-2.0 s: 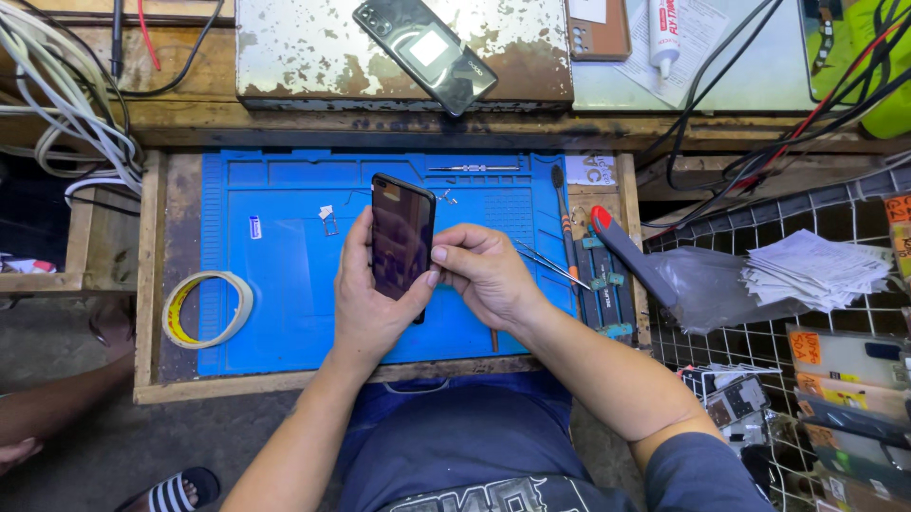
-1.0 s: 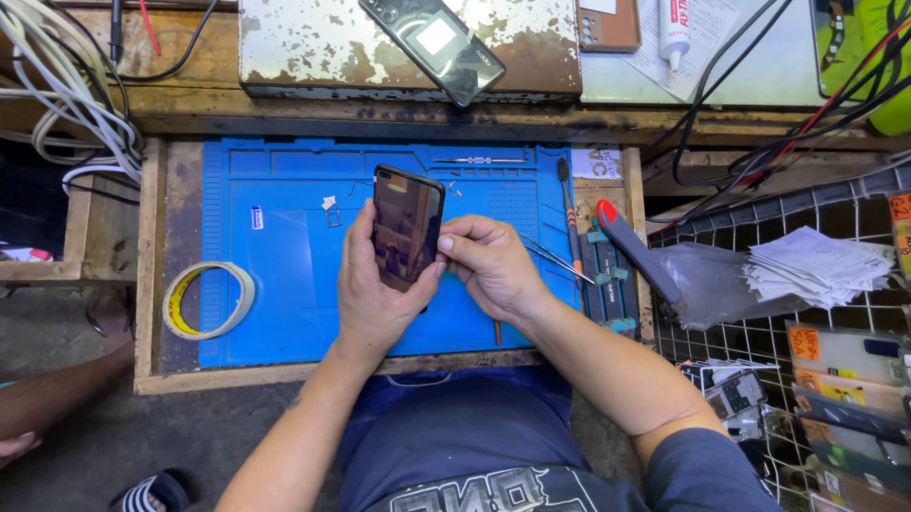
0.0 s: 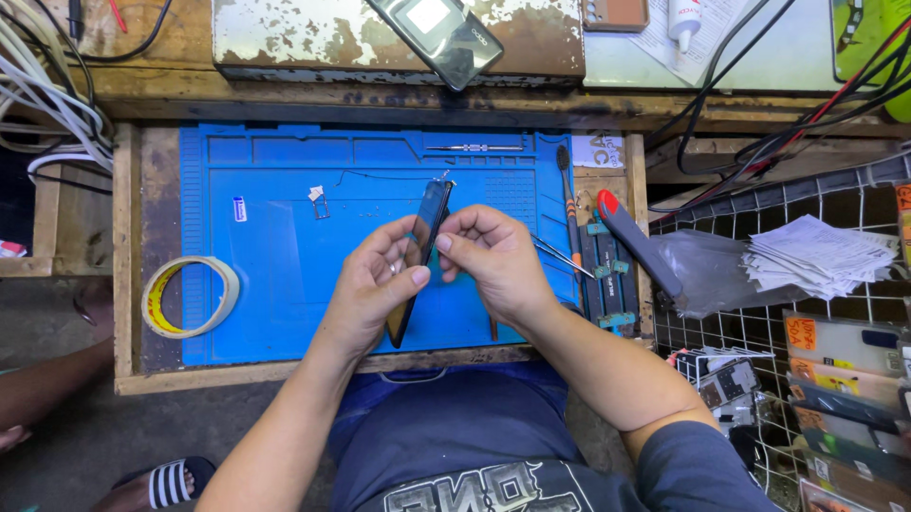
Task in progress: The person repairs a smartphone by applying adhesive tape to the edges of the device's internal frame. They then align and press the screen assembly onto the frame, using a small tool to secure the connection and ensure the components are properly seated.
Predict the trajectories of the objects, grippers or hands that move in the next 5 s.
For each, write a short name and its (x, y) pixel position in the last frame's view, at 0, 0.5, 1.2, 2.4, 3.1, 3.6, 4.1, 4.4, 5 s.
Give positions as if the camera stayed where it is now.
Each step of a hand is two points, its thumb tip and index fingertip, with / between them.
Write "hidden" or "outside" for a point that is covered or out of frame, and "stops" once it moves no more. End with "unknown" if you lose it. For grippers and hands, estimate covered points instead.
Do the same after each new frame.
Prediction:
black smartphone without back cover: (420, 256) (402, 244) (393, 243) (390, 246) (390, 246) (394, 242) (395, 258) (404, 263) (411, 259)
left hand: (426, 274)/(422, 220) (423, 275)/(392, 203) (407, 289)/(361, 204) (406, 291)/(357, 208) (401, 290)/(346, 204) (398, 283)/(343, 215) (384, 281)/(367, 264) (391, 291)/(370, 280) (414, 317)/(387, 261)
right hand: (444, 239)/(443, 234) (444, 249)/(438, 239) (429, 259)/(428, 258) (427, 261)/(427, 261) (435, 251)/(423, 254) (425, 258)/(417, 231) (437, 247)/(429, 200) (447, 252)/(436, 226) (454, 229)/(448, 200)

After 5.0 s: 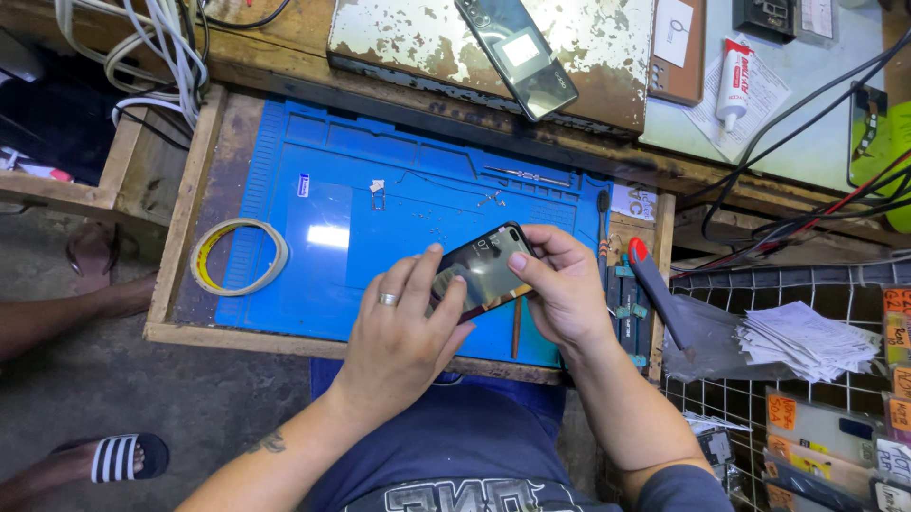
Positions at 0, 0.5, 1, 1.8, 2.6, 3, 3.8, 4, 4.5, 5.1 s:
black smartphone without back cover: (473, 277) (452, 306) (461, 309) (473, 319) (459, 322) (435, 291) (408, 314) (415, 315) (430, 317) (436, 301)
left hand: (468, 332)/(460, 275) (423, 309)/(467, 295) (433, 328)/(440, 319) (461, 312)/(463, 288) (469, 310)/(482, 294) (429, 282)/(443, 261) (399, 308)/(416, 286) (407, 307)/(423, 288) (424, 304)/(437, 285) (436, 293)/(446, 275)
right hand: (513, 257)/(512, 229) (517, 268)/(511, 242) (520, 289)/(511, 268) (509, 283)/(500, 258) (533, 315)/(536, 289) (519, 316)/(523, 308) (492, 276)/(500, 274) (493, 274)/(503, 275) (514, 337)/(518, 330) (496, 355)/(506, 351)

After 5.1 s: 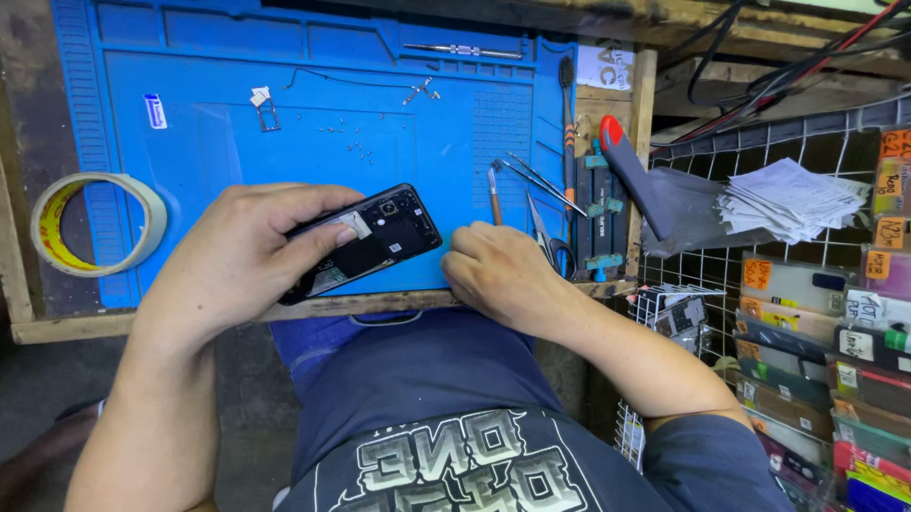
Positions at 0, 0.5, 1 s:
black smartphone without back cover: (356, 242) (387, 258) (424, 236)
left hand: (351, 233)/(362, 204) (412, 246)/(415, 228) (438, 274)/(436, 201)
right hand: (451, 284)/(460, 278) (555, 359)/(561, 354) (571, 320)/(573, 309)

